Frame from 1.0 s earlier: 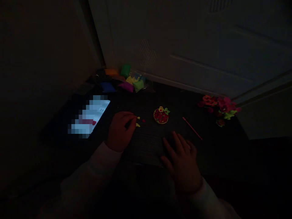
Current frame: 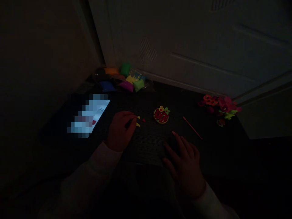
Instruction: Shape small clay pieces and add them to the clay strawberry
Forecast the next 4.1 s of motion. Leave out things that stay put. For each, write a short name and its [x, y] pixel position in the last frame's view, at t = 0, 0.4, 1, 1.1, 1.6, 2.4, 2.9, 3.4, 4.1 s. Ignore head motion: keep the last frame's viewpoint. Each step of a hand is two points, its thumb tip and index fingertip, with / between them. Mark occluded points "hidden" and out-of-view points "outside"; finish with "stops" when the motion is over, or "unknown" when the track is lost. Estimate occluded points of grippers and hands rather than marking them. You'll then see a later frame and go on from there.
right hand: [162, 161]/[162, 147] [161, 162]/[161, 147] [161, 160]/[162, 145] [160, 161]/[161, 145] [160, 161]/[160, 146] [161, 158]/[160, 144] [158, 161]/[158, 144] [158, 162]/[157, 143] [164, 156]/[160, 140]

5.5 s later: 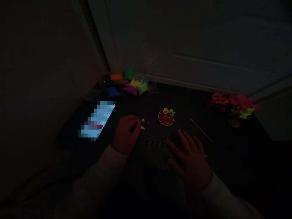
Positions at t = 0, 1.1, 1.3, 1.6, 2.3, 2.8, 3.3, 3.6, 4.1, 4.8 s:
right hand: [165, 162]/[164, 143] [175, 156]/[172, 140] [167, 157]/[166, 142] [165, 158]/[167, 141] [162, 159]/[167, 142] [171, 153]/[170, 139] [163, 156]/[165, 139] stops

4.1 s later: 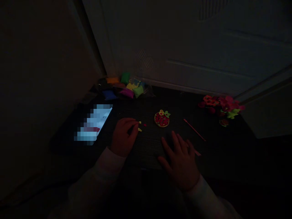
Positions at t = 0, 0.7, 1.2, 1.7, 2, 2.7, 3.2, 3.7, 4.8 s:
thin yellow clay strip: hidden hidden hidden [159, 145] [160, 145] [164, 144] [170, 155] [170, 158] [171, 163]
left hand: [137, 125]/[139, 123] [137, 125]/[138, 123] [137, 125]/[139, 123] [137, 125]/[138, 123] [143, 132]/[146, 128] [160, 143]/[161, 141] [167, 154]/[170, 151] [167, 157]/[168, 151] [170, 161]/[168, 156]
right hand: [159, 156]/[161, 139] [158, 158]/[160, 140] [160, 164]/[159, 146] [162, 149]/[161, 147] [163, 148]/[162, 146] [168, 152]/[169, 141] [172, 159]/[170, 155] [175, 166]/[172, 161] [171, 169]/[169, 158]

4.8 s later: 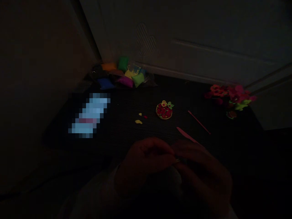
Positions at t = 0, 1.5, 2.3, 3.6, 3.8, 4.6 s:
thin yellow clay strip: [177, 161] [175, 156] [162, 123] [165, 119] [165, 118] hidden
left hand: [175, 158]/[173, 152] [172, 155]/[174, 153] [164, 123]/[161, 119] [166, 118]/[164, 118] [166, 118]/[163, 118] [163, 119]/[163, 118]
right hand: [176, 165]/[175, 155] [176, 163]/[176, 160] [187, 138]/[183, 131] [168, 120]/[164, 119] stops

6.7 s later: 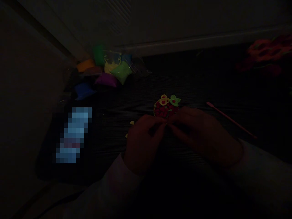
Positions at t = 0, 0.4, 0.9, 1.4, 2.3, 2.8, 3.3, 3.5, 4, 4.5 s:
larger yellow clay scrap: [126, 136] [128, 136] [131, 136] [136, 143] hidden hidden hidden [154, 152] [137, 138] [124, 127]
small red clay piece: hidden hidden [140, 126] [140, 126] [140, 126] [140, 126] [140, 126] [140, 126] [139, 126] [171, 157]
left hand: [164, 125]/[167, 122] [156, 127]/[159, 119] [132, 139]/[132, 131] [137, 148]/[139, 143] [173, 218]/[178, 208] [169, 174]/[169, 172] [171, 172]/[171, 171] [149, 152]/[151, 151] [133, 129]/[134, 121] [166, 159]/[168, 156]
right hand: [171, 127]/[167, 126] [173, 127]/[167, 125] [262, 143]/[250, 131] [221, 167]/[213, 154] outside/[166, 210] [175, 180]/[166, 175] [175, 179]/[167, 175] [176, 173]/[170, 162] [176, 171]/[170, 160] [178, 169]/[169, 160]

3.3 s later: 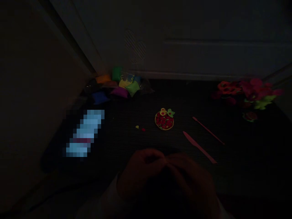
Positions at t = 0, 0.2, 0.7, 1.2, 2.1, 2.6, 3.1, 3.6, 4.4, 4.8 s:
larger yellow clay scrap: hidden [155, 149] [141, 138] [131, 130] stops
small red clay piece: [143, 130] [143, 130] [142, 130] [167, 154] [158, 150] hidden hidden hidden hidden hidden
left hand: [167, 162]/[167, 163] [152, 148]/[153, 148] [139, 131]/[139, 126] [164, 154]/[165, 152] [158, 150]/[158, 149] [146, 139]/[148, 138] [148, 146]/[148, 136] [150, 151]/[148, 137] [148, 146]/[147, 136] [146, 140]/[147, 136]
right hand: [170, 168]/[164, 164] [171, 164]/[167, 154] [171, 163]/[167, 154] [172, 162]/[166, 155] [178, 161]/[176, 162] [170, 158]/[166, 155] [170, 174]/[168, 156] [176, 185]/[170, 160] [185, 173]/[176, 154] [176, 157]/[173, 150]

